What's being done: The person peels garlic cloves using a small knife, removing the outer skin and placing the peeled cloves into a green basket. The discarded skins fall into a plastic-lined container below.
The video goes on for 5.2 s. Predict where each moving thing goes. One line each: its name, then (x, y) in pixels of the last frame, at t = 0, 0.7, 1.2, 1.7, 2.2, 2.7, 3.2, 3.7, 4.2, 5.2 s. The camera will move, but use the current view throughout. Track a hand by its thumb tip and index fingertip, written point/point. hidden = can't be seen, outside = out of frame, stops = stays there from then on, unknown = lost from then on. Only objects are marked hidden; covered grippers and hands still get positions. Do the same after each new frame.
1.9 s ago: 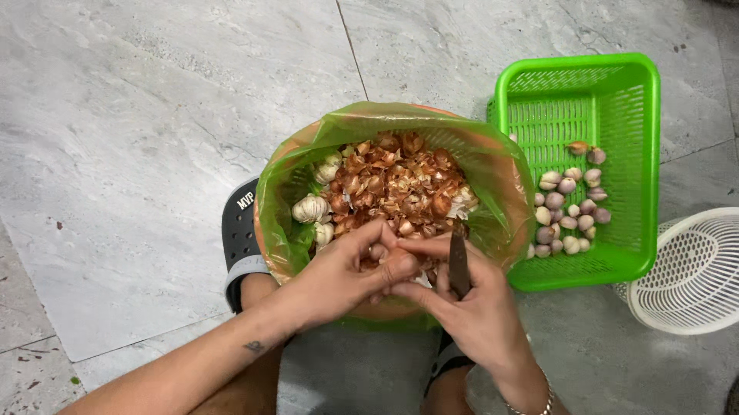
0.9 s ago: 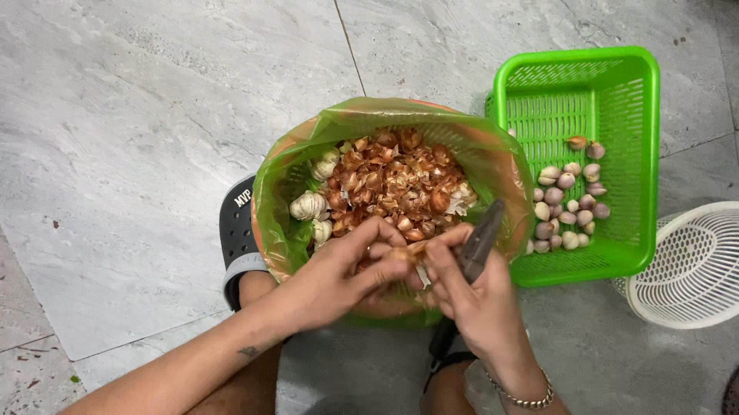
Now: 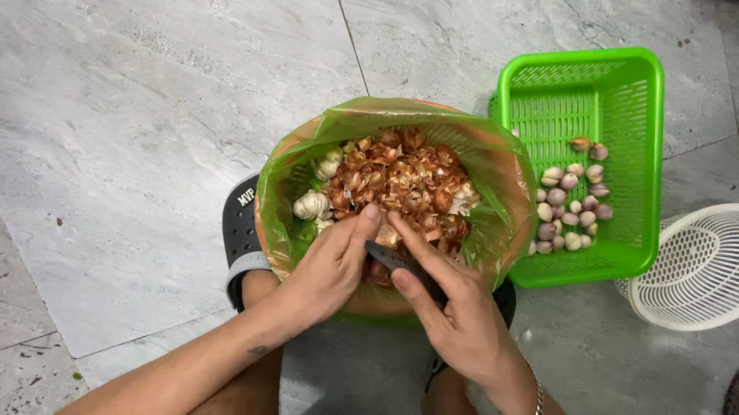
small knife with black handle: (421, 277) (413, 272) (403, 257) (415, 254) (424, 258) (444, 245) (442, 265) (458, 262) (430, 263) (437, 265)
pale pink shallot: (388, 235) (376, 226) (378, 219) (381, 227) (394, 236) (394, 236) (399, 247) (416, 239) (384, 214) (390, 225)
orange-skinned shallot: hidden hidden hidden hidden hidden hidden hidden (355, 248) (335, 233) (342, 241)
left hand: (378, 213)/(370, 253) (358, 202)/(378, 238) (357, 206)/(379, 232) (368, 204)/(379, 252) (387, 218)/(404, 244) (384, 219)/(384, 250) (396, 231)/(383, 248) (399, 247)/(405, 212) (378, 219)/(396, 201) (391, 239)/(396, 226)
right hand: (397, 276)/(395, 215) (389, 266)/(381, 222) (383, 248)/(380, 215) (395, 247)/(388, 219) (422, 246)/(410, 239) (446, 237)/(425, 220) (389, 265)/(404, 241) (420, 246)/(417, 231) (425, 272)/(413, 215) (424, 268)/(409, 231)

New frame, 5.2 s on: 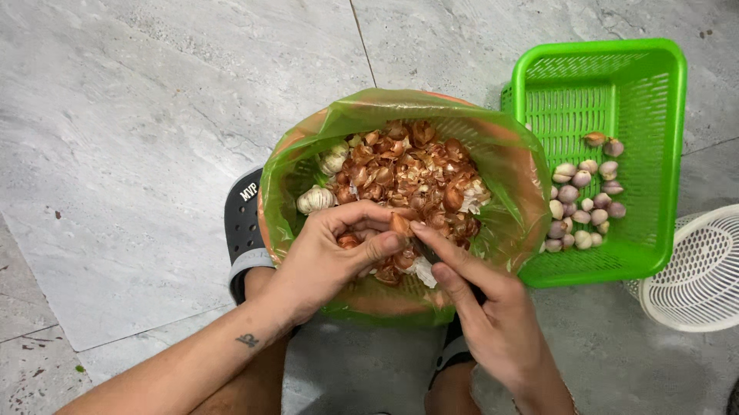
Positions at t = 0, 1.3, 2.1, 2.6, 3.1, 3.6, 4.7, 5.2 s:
small knife with black handle: (448, 267) (481, 271) (479, 269) (469, 271) (444, 272) (485, 271) (471, 258) (440, 265)
pale pink shallot: (400, 225) (414, 240) (380, 238) (378, 241) (365, 236) (370, 240) (368, 229) (367, 232)
small slim clove: hidden (430, 249) (442, 244) (417, 249) (402, 232) (424, 254) (407, 223) (408, 231)
orange-skinned shallot: (349, 241) (358, 247) (360, 257) (361, 251) (351, 243) stops
left hand: (400, 240)/(406, 226) (415, 256)/(418, 241) (383, 218)/(402, 231) (411, 252)/(416, 246) (400, 243)/(402, 231) (420, 255)/(403, 252) (408, 243)/(412, 228) (403, 240)/(408, 229)
right hand: (435, 271)/(419, 232) (429, 265)/(429, 250) (449, 251)/(442, 267) (439, 260)/(419, 268) (440, 282)/(422, 233) (424, 271)/(431, 261) (465, 259)/(435, 227) (438, 278)/(424, 236)

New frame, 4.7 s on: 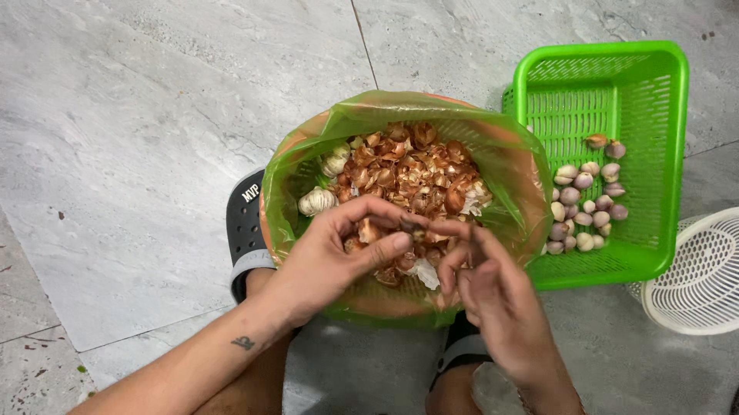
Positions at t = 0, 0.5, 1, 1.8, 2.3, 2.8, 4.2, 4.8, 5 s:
small knife with black handle: (472, 259) (441, 266) (435, 261) (440, 264) (439, 265) (437, 265) (445, 260) (448, 257) (442, 258)
small slim clove: (408, 225) (409, 232) (411, 233) (411, 240) (411, 241) (413, 233) (407, 232) (412, 227) (407, 233)
left hand: (409, 244)/(413, 230) (403, 241)/(409, 230) (406, 241)/(407, 230) (401, 244)/(405, 235) (403, 243)/(408, 235) (400, 236)/(404, 217) (408, 242)/(420, 216) (403, 238)/(401, 230) (411, 246)/(403, 216)
right hand: (466, 260)/(436, 228) (439, 279)/(425, 238) (440, 274)/(425, 236) (449, 274)/(425, 234) (444, 280)/(425, 236) (440, 277)/(423, 231) (450, 269)/(435, 224) stops

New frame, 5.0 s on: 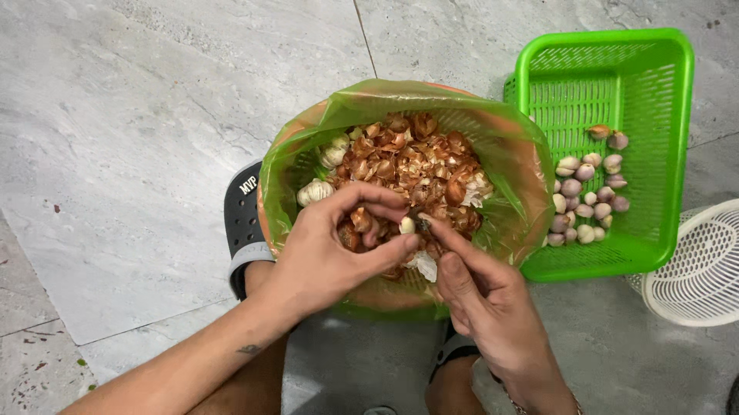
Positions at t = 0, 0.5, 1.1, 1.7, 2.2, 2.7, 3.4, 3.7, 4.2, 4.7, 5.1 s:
small knife with black handle: (442, 251) (467, 264) (499, 258) (447, 256) (444, 257) (438, 255) (439, 255) (438, 258) (441, 267) (444, 265) (445, 253)
pale pink shallot: (360, 219) (360, 226) (363, 230) (364, 228) (364, 229) (363, 229) (367, 232) (367, 230) (365, 227) stops
left hand: (411, 238)/(404, 208) (406, 231)/(409, 219) (402, 231)/(418, 211) (395, 221)/(415, 211) (401, 231)/(410, 227) (402, 230)/(405, 228) (400, 234)/(411, 226) (402, 234)/(406, 232) (404, 232)/(407, 224) (402, 227)/(410, 219) (403, 224)/(411, 213)
right hand: (447, 263)/(435, 219) (467, 252)/(455, 208) (449, 242)/(445, 239) (456, 257)/(449, 190) (442, 266)/(423, 220) (439, 268)/(423, 215) (446, 267)/(423, 221) (441, 267)/(420, 221) (444, 266)/(415, 221) (447, 259)/(417, 218) (435, 264)/(422, 211)

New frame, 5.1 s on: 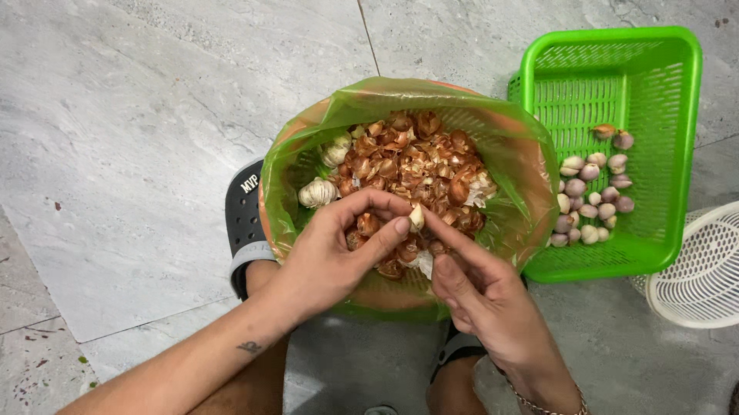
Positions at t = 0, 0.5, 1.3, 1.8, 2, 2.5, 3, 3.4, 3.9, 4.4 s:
small knife with black handle: (448, 254) (468, 261) (548, 288) (453, 247) (451, 254) (455, 262) (449, 260) (452, 272) (458, 258) (440, 261)
pale pink shallot: (367, 224) (373, 228) (404, 219) (410, 221) (403, 217) (408, 225) (410, 234) (415, 231) (410, 223) (400, 225)
orange-skinned shallot: (354, 239) (357, 242) (374, 225) (368, 226) (365, 222) (369, 230) (371, 238) (367, 232) stops
left hand: (406, 224)/(413, 213) (408, 230)/(416, 223) (396, 222)/(410, 218) (403, 227)/(409, 211) (400, 226)/(408, 204) (409, 240)/(414, 215) (405, 244)/(415, 218) (404, 238)/(413, 213) (403, 237)/(419, 200) (404, 249)/(395, 219)
right hand: (438, 265)/(425, 211) (470, 237)/(435, 213) (600, 226)/(577, 213) (460, 258)/(433, 198) (441, 260)/(435, 199) (439, 265)/(427, 212) (439, 263)/(422, 225) (453, 259)/(432, 214) (460, 255)/(442, 210) (440, 269)/(442, 207)

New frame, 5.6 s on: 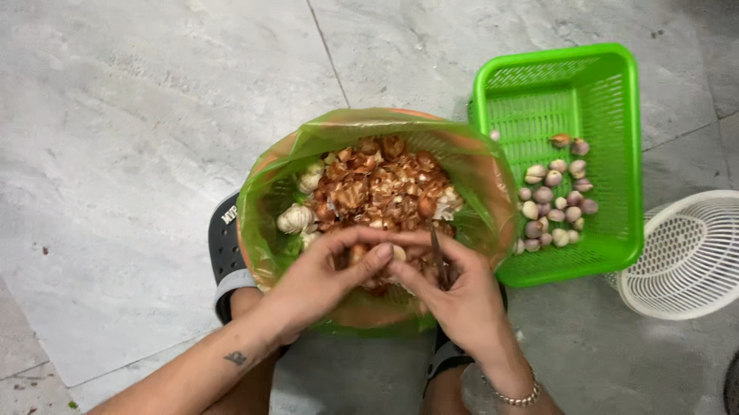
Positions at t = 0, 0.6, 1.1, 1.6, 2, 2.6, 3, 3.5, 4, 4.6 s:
small knife with black handle: (441, 265) (448, 268) (433, 256) (407, 280) (409, 283) (407, 281) (407, 269) (411, 274) (415, 265) (433, 247)
pale pink shallot: (397, 254) (517, 131) stops
orange-skinned shallot: (359, 252) (395, 261) (374, 235) (384, 244) (383, 244) (377, 243) (376, 234) (377, 244) (382, 236) (371, 258)
left hand: (388, 254)/(399, 245) (403, 287)/(397, 255) (367, 236)/(381, 218) (375, 227)/(372, 252) (373, 223)/(366, 248) (366, 222)/(358, 249) (362, 218)/(358, 243) (366, 225)/(364, 248) (370, 223)/(372, 246) (370, 235)/(396, 240)
right hand: (395, 268)/(397, 231) (413, 268)/(401, 253) (433, 260)/(413, 212) (397, 285)/(391, 223) (390, 286)/(391, 224) (382, 285)/(382, 223) (383, 277)/(386, 228) (386, 277)/(385, 237) (393, 268)/(391, 220) (437, 248)/(423, 206)

